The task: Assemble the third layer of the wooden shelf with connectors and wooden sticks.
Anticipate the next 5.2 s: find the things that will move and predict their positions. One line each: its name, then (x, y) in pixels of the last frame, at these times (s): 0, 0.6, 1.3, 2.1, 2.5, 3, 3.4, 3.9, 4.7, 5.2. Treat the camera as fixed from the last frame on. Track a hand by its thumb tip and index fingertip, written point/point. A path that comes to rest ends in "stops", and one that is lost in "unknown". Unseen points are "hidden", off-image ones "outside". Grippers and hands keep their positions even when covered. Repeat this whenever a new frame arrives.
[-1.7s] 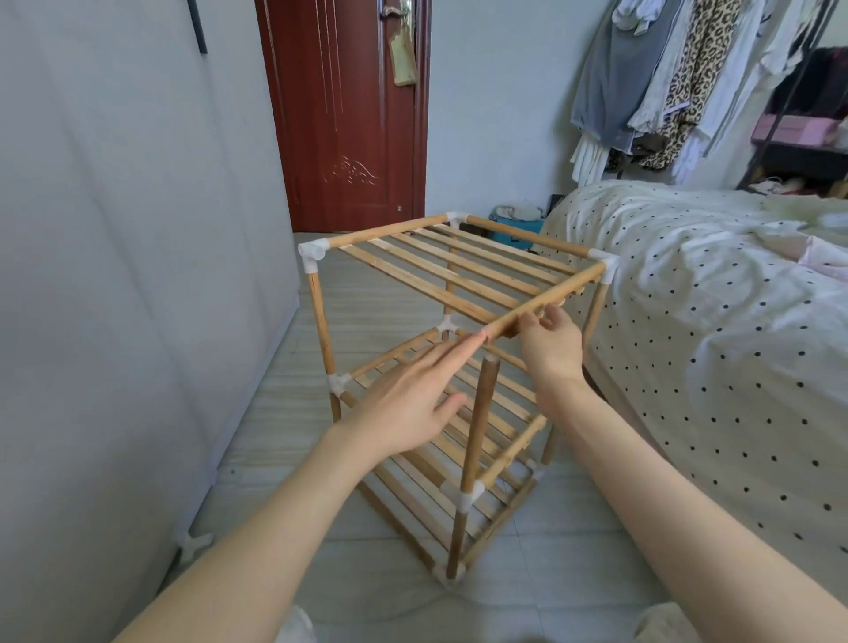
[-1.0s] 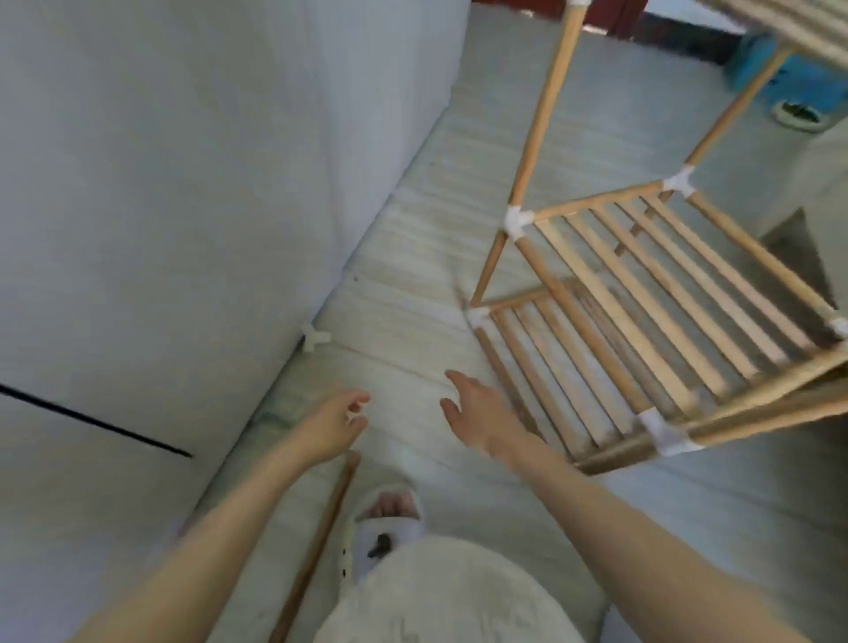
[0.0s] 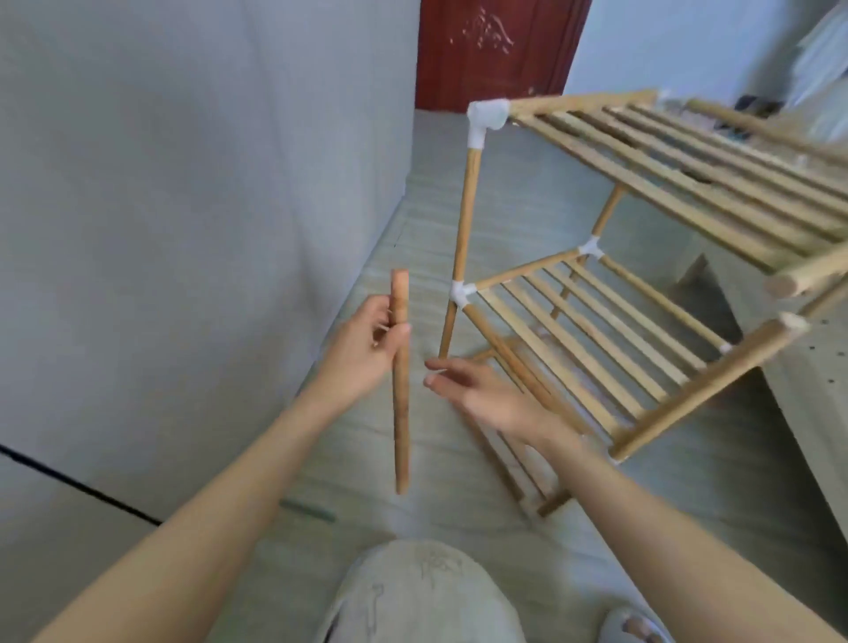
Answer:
wooden slatted shelf: (610, 318) (610, 318) (609, 343) (613, 348) (614, 342) (616, 345) (609, 349) (613, 348) (623, 352) (629, 355)
wooden stick: (400, 381) (745, 314) outside outside outside outside outside (748, 262) (726, 277) (736, 271)
left hand: (403, 327)/(405, 314) (503, 270)/(502, 256) (511, 154)/(528, 190) (513, 193)/(525, 216) (539, 191)/(549, 225) (543, 185)/(561, 203) (560, 176)/(545, 225) (590, 187)/(561, 205) (601, 193)/(571, 230) (602, 189)/(581, 212)
right hand: (423, 375)/(419, 363) (653, 303)/(664, 312) (778, 300)/(763, 302) (755, 286)/(748, 309) (710, 261)/(726, 269) (705, 251)/(711, 266) (747, 252)/(727, 243) outside outside outside

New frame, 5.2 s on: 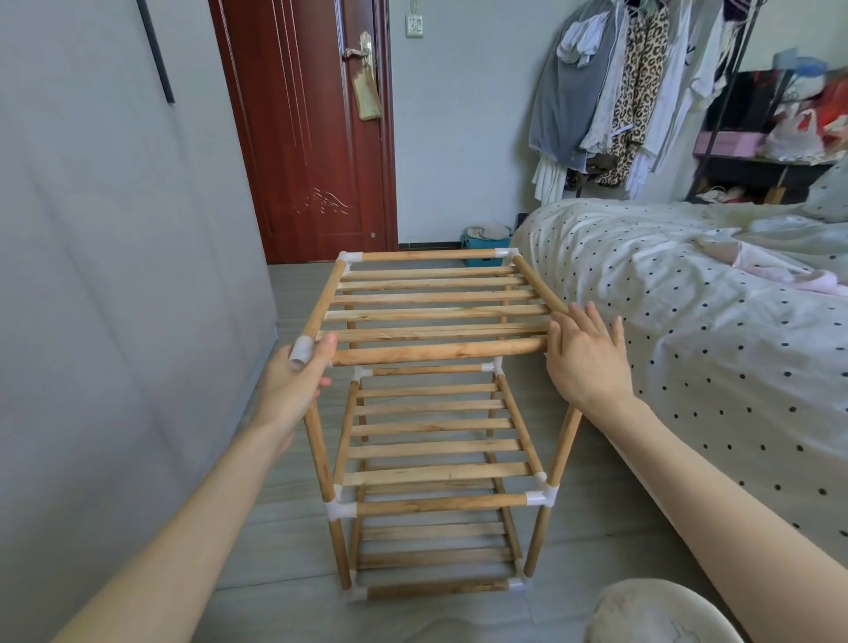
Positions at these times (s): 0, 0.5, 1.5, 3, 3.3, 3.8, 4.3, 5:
wooden slatted shelf: (431, 424) (437, 421) (437, 421) (437, 421) (437, 421) (437, 421) (449, 415) (452, 415)
white plastic corner connector: hidden (173, 594) (173, 594) (316, 411) (383, 384) (518, 358) (609, 342) (580, 345)
left hand: (331, 329)/(330, 343) (240, 405)/(251, 396) outside (303, 422)/(296, 403) (370, 378)/(388, 359) (507, 351)/(530, 327) (578, 340)/(568, 322) (597, 357)/(582, 320)
right hand: (555, 321)/(552, 313) (285, 457)/(275, 431) (188, 611)/(180, 579) (319, 439)/(325, 423) (409, 382)/(388, 384) (535, 356)/(516, 348) (615, 340)/(615, 313) (592, 344)/(591, 326)

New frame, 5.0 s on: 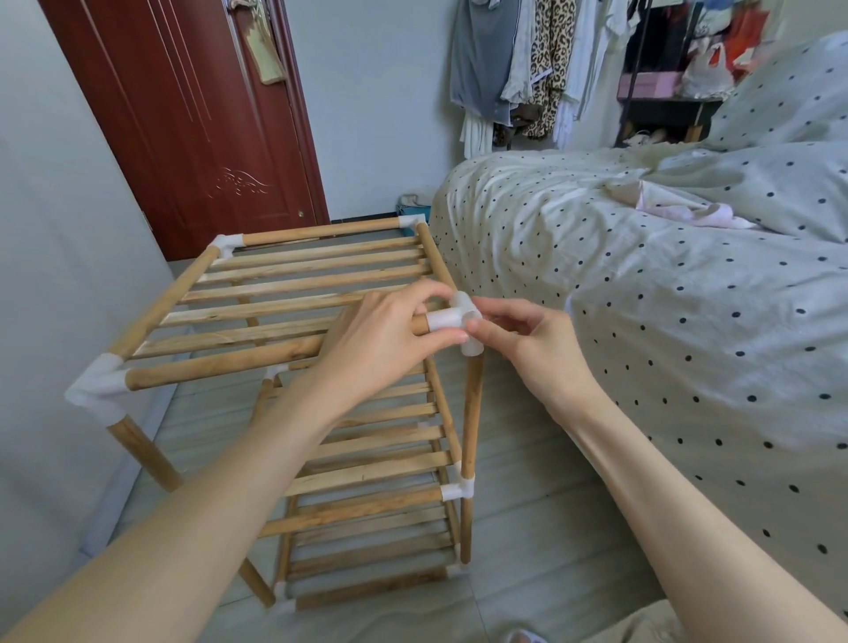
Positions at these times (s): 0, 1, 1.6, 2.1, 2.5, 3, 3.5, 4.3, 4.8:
wooden slatted shelf: (351, 411) (340, 412) (334, 411) (329, 417) (329, 414) (328, 415) stops
wooden stick: (292, 350) (258, 356) (255, 359) (250, 368) (253, 370) (250, 370) (244, 375) (253, 364) (257, 360)
white plastic corner connector: (458, 320) (435, 344) (430, 343) (416, 357) (419, 365) (425, 365) stops
left hand: (469, 333)/(456, 290) (431, 349)/(414, 345) (460, 347)/(411, 367) (436, 363)/(399, 391) (435, 373)/(398, 399) (441, 376)/(405, 384) (439, 364)/(400, 377) (409, 303)/(410, 331) (391, 293)/(406, 319)
right hand: (466, 318)/(465, 296) (445, 351)/(419, 348) (450, 317)/(414, 335) (422, 308)/(420, 320) (423, 296)/(419, 313) (428, 296)/(420, 314) (420, 307)/(410, 329) (465, 312)/(423, 345) (430, 313)/(411, 332)

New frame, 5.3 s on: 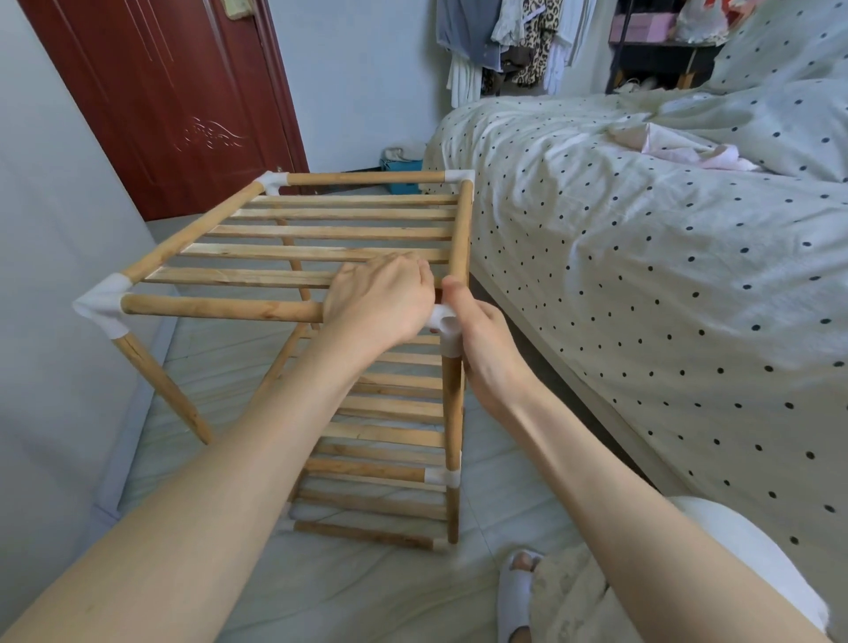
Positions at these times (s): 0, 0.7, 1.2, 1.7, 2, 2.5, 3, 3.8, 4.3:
wooden slatted shelf: (338, 365) (338, 360) (343, 358) (331, 364) (316, 358) (309, 366) (296, 357) (295, 352) (297, 350)
wooden stick: (272, 310) (279, 312) (299, 315) (323, 306) (332, 306) (340, 310) (332, 304) stops
white plastic corner connector: (447, 325) (457, 318) (478, 311) (479, 286) (483, 284) (482, 288) (465, 277) (461, 270) (459, 273)
left hand: (412, 247)/(415, 263) (400, 259)/(403, 259) (405, 258)/(409, 262) (129, 227)/(158, 271) (140, 257)/(172, 293) (123, 277)/(168, 283) (98, 290)/(144, 272) (108, 289)/(148, 267) (117, 284)/(139, 258)
right hand: (440, 280)/(407, 303) (452, 270)/(447, 288) (436, 256)/(441, 279) (275, 264)/(296, 265) (185, 275)/(209, 292) (182, 292)/(210, 300) (162, 287)/(183, 303) (171, 291)/(182, 303) (172, 289)/(180, 301)

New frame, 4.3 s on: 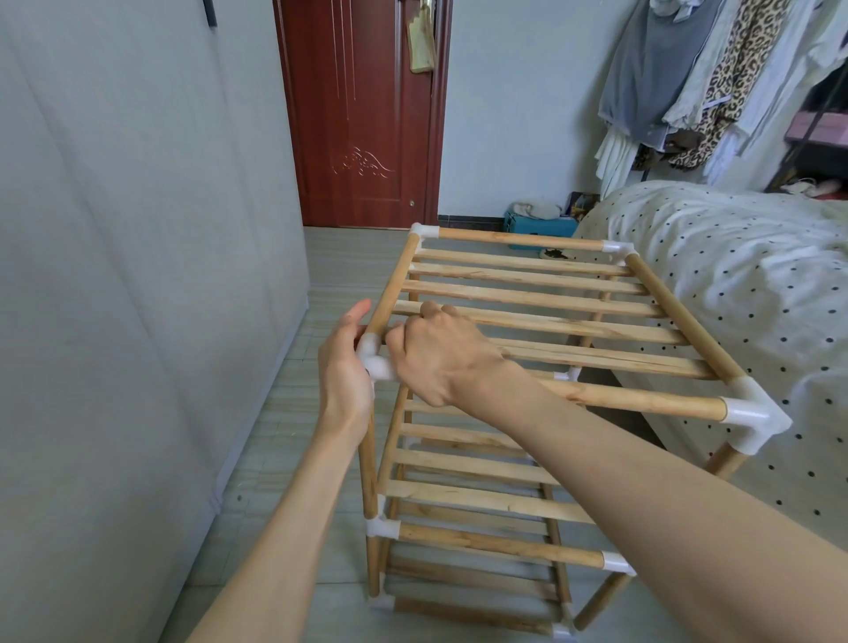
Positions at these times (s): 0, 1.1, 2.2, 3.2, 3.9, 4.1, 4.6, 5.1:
wooden slatted shelf: (504, 431) (497, 424) (490, 428) (448, 428) (445, 431) (436, 429) stops
wooden stick: (556, 390) (501, 383) (433, 354) (380, 242) (427, 232) stops
white plastic corner connector: (754, 415) hidden (526, 423) (282, 281) (324, 237) (328, 234) stops
left hand: (350, 316)/(374, 296) (588, 341)/(546, 343) (631, 397)/(588, 379) (389, 320)/(405, 299) (453, 335)/(392, 378) (410, 317)/(380, 349) (389, 314)/(366, 358) (384, 322)/(371, 348)
right hand: (401, 336)/(404, 349) (641, 332)/(628, 359) (617, 408)/(609, 371) (559, 337)/(522, 371) (513, 393)/(508, 330) (536, 378)/(540, 329) (534, 377)/(543, 329) (533, 372)/(538, 323)

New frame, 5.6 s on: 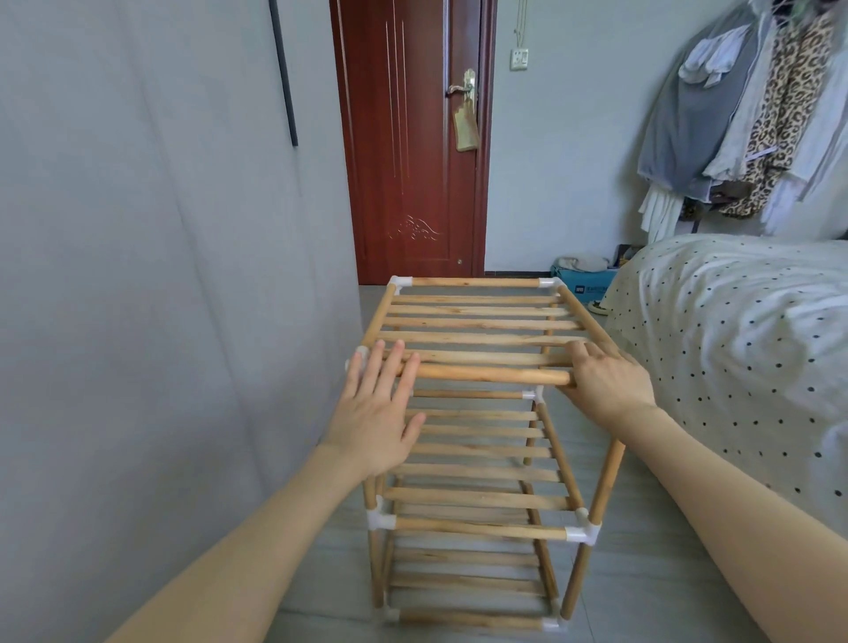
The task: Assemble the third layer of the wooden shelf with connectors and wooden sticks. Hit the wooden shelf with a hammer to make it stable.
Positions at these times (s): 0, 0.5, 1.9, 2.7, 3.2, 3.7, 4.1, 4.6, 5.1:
white plastic corner connector: (400, 282) (417, 277) stops
small green hammer: hidden hidden (304, 554) (558, 337) (711, 290) (666, 363) (809, 270) (838, 256) (713, 342)
left hand: (422, 403)/(411, 345) (398, 433)/(401, 377) (294, 550)/(293, 542) (421, 377)/(431, 325) (426, 402)/(444, 333) stops
right hand: (544, 376)/(565, 353) (456, 480)/(447, 424) (351, 576)/(341, 613) (572, 370)/(554, 386) (749, 332)/(725, 354) (720, 382)/(709, 420) (766, 339)/(751, 377) (793, 336)/(768, 370) (739, 382)/(731, 417)

